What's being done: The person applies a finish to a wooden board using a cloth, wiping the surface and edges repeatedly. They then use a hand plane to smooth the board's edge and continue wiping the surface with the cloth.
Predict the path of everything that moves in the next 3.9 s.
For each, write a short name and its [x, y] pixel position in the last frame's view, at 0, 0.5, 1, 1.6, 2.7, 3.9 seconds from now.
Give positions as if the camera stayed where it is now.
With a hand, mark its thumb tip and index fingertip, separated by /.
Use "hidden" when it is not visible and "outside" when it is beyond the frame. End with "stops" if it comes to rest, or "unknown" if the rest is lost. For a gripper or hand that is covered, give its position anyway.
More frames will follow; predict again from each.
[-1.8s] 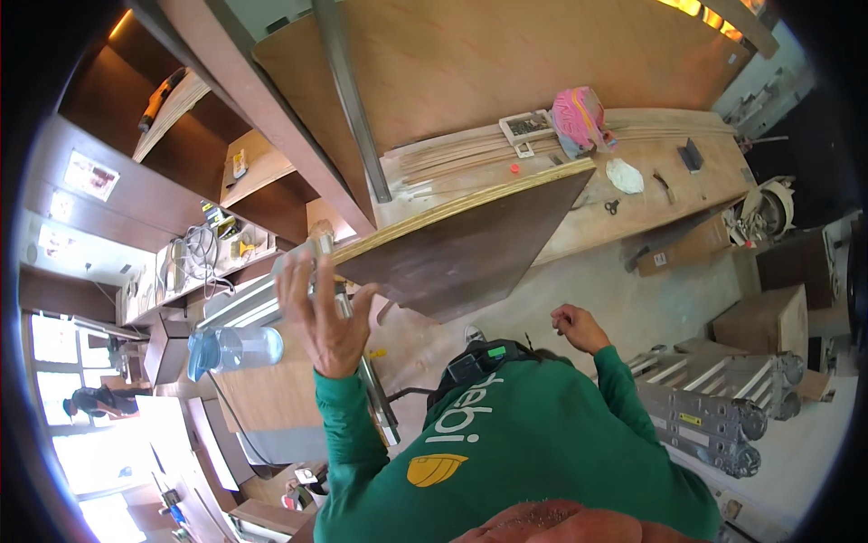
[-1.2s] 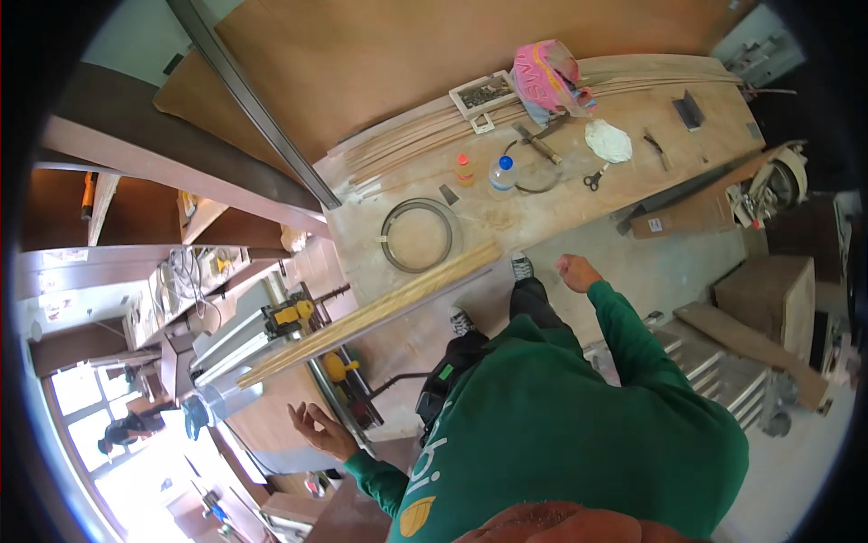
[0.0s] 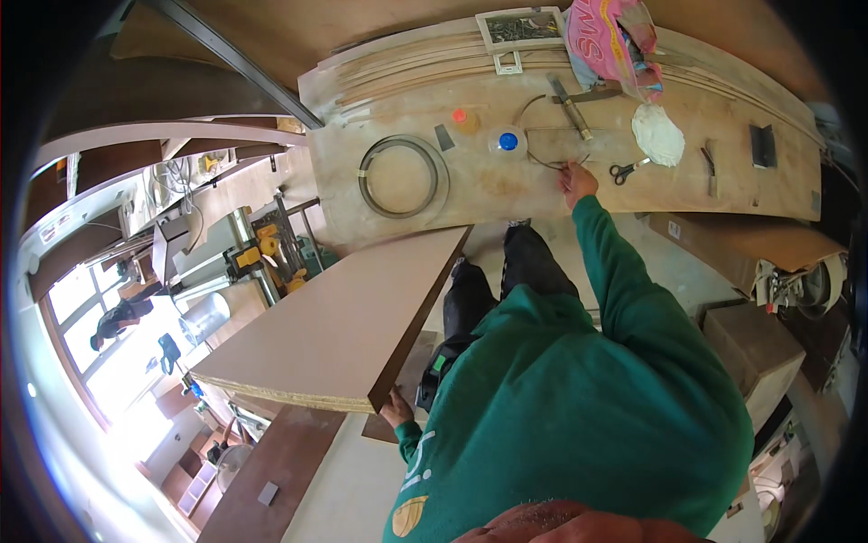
dark brown laminated plywood board: [355, 315] [304, 322] stops
brown edge banding strip: [526, 147] [586, 172] [566, 361] [558, 428] [506, 460] [394, 505]
left hand: [387, 384]/[384, 379] [282, 371]/[264, 367] [272, 462]/[229, 436] [458, 443]/[454, 391] [450, 483]/[455, 444] [413, 442]/[387, 435]
right hand: [569, 157]/[567, 162] [662, 187]/[668, 180] [671, 309]/[677, 267] [657, 323]/[607, 251] [635, 270]/[594, 242] [574, 393]/[535, 389]

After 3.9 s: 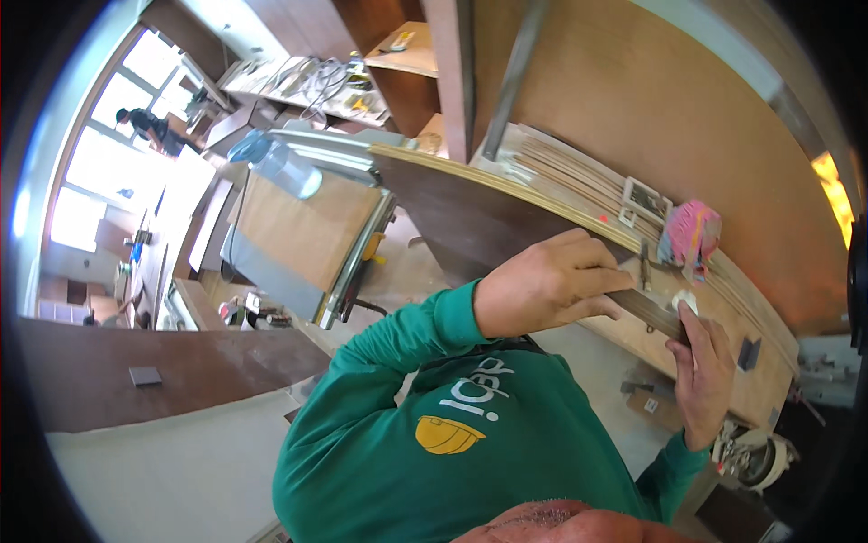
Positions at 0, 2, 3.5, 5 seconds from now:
dark brown laminated plywood board: [481, 224] [452, 219] [446, 218] [459, 212]
brown edge banding strip: [648, 312] [466, 160] [474, 163] [460, 184]
left hand: [613, 316]/[633, 277] [420, 140]/[418, 141] [425, 138]/[432, 138] [401, 173]/[408, 161]
right hand: [677, 349]/[685, 307] [544, 195]/[539, 170] [542, 195]/[533, 168] [528, 221]/[530, 183]

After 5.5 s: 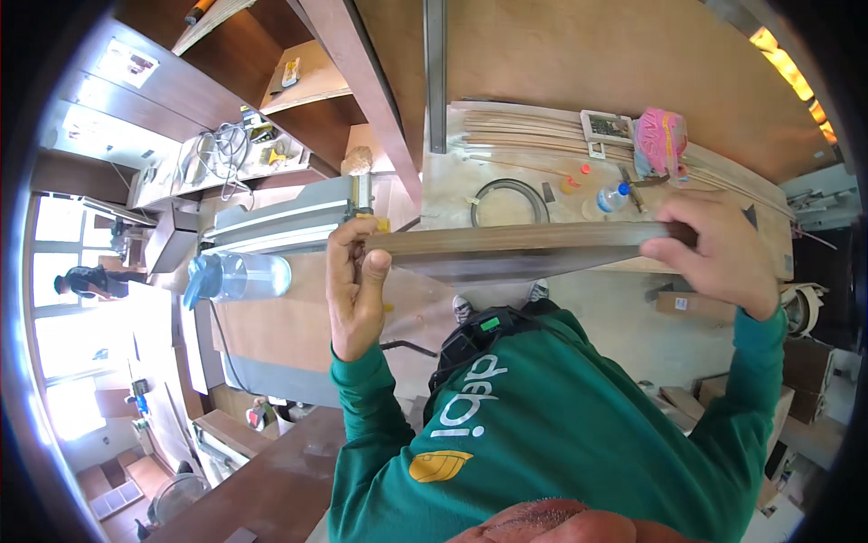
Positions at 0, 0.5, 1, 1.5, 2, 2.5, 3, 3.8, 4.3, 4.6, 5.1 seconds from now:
dark brown laminated plywood board: [515, 258] [544, 230] [559, 220] [569, 243] [569, 243] [567, 236] [567, 234] [515, 233] [625, 254] [625, 254] [512, 235]
brown edge banding strip: [522, 238] [551, 247] [562, 245] [594, 220] [559, 209] [566, 216] [560, 210] [521, 216] [535, 209] stops
left hand: [387, 250]/[375, 224] [493, 277]/[479, 225] [494, 265]/[473, 234] [493, 251]/[486, 209] [488, 229]/[481, 202] [489, 230]/[487, 190] [492, 222]/[492, 189] [632, 235]/[642, 200] [627, 228]/[635, 205] [619, 227]/[641, 213] [667, 234]/[662, 207]
right hand: [653, 257]/[671, 236] [663, 259]/[671, 236] [662, 258]/[658, 227] [698, 224]/[688, 185] [679, 216]/[666, 188] [663, 234]/[652, 206] [660, 236]/[650, 205] [661, 236]/[654, 201] [677, 235]/[673, 208] stops

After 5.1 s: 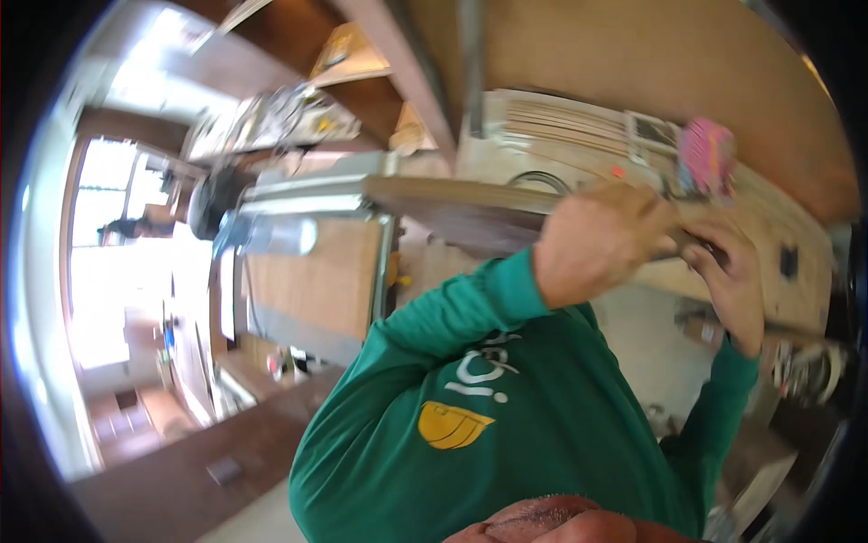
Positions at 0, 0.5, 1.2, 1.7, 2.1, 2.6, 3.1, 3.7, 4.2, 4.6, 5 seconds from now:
dark brown laminated plywood board: [495, 228] [558, 236] [446, 259] [438, 260] [444, 261] [456, 253] [455, 258] [465, 255] [506, 255] [511, 270] [541, 258]
brown edge banding strip: [522, 200] [587, 178] [520, 183] [525, 192] [510, 183] [510, 173] [516, 178] [487, 182] [522, 177] [549, 193] [551, 186]
left hand: [666, 250]/[662, 219] [504, 181]/[474, 131] [419, 172]/[430, 158] [419, 176]/[429, 169] [414, 173]/[423, 155] [434, 174]/[421, 160] [430, 171]/[417, 161] [402, 188]/[379, 141] [490, 188]/[486, 161] [479, 194]/[480, 151] [500, 217]/[481, 157]
right hand: [687, 251]/[684, 228] [709, 242]/[707, 220] [435, 181]/[455, 156] [430, 187]/[459, 177] [427, 177]/[466, 147] [462, 185]/[505, 176] [463, 184]/[504, 180] [534, 162]/[561, 125] [525, 194]/[561, 191] [457, 194]/[512, 154] [685, 224]/[722, 180]

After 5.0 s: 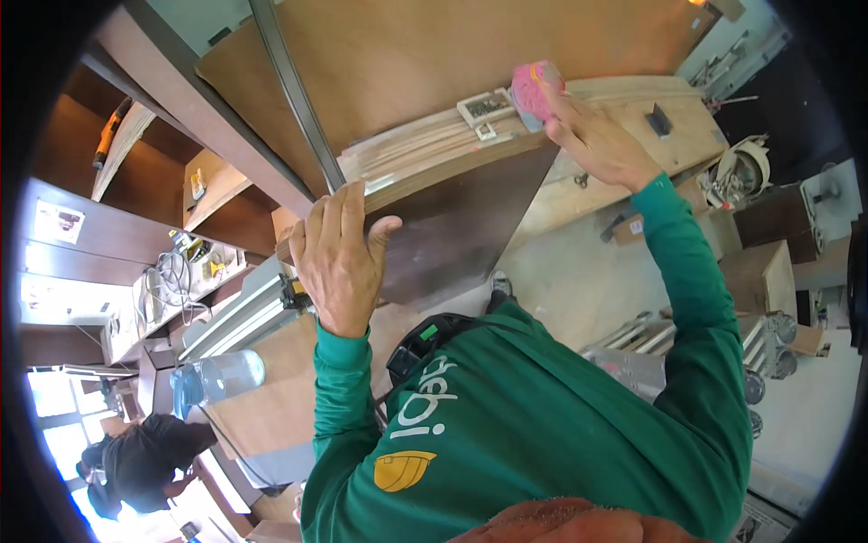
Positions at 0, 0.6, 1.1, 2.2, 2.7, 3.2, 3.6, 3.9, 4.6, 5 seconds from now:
dark brown laminated plywood board: [454, 231] [382, 250] [409, 245] [369, 255] [384, 252] [384, 260] [374, 270] [394, 249] [438, 237] [456, 222]
brown edge banding strip: [427, 176] [393, 198] [399, 180] [396, 184] [389, 188] [388, 179] [359, 204] [409, 197] stops
left hand: [402, 220]/[361, 183] [504, 215]/[461, 151] [345, 228]/[285, 241] [288, 232]/[315, 231] [298, 220]/[294, 232] [334, 243]/[340, 226] [350, 229]/[353, 216] [331, 247]/[317, 221] [300, 289]/[287, 280] [374, 241]/[329, 230]
right hand: [543, 132]/[550, 87] [455, 144]/[448, 93] [454, 149]/[440, 127] [362, 177]/[365, 131] [368, 179]/[363, 129] [313, 204]/[314, 154] [235, 253]/[240, 183] [293, 213]/[307, 139] [599, 138]/[594, 129] [570, 224]/[574, 214]

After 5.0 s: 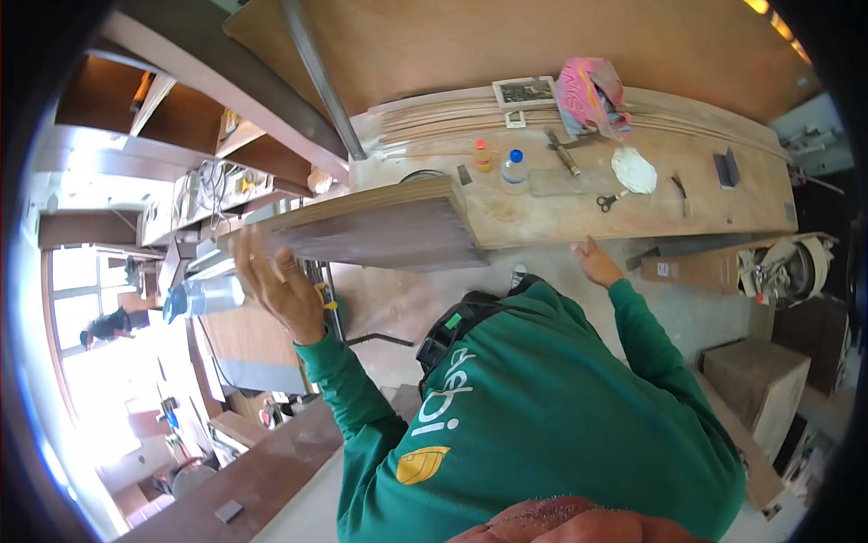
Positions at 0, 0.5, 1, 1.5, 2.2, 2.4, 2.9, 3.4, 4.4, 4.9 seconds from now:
dark brown laminated plywood board: [380, 233] [412, 230] [400, 221] [432, 198] [386, 230] [386, 230] [378, 228] [375, 229] [389, 220] [385, 216]
white cloth: [633, 170] [633, 170] [633, 170] [635, 165] [645, 140] [559, 72] [310, 243] [301, 265] [248, 242] [240, 238]
left hand: [283, 245]/[254, 228] [311, 238]/[291, 217] [343, 233]/[303, 225] [428, 224]/[343, 213] [434, 243]/[352, 243] [257, 287]/[243, 290] [226, 211]/[238, 203] [225, 221]/[246, 215] [217, 222]/[252, 202] [216, 229]/[260, 198]
right hand: [573, 247]/[589, 237] [585, 288]/[603, 283] [606, 230]/[609, 235] [620, 186]/[628, 183] [643, 124]/[644, 118] [569, 43]/[552, 46] [363, 188]/[356, 184] [352, 199]/[351, 197] [279, 208]/[274, 199] [278, 204]/[276, 191]

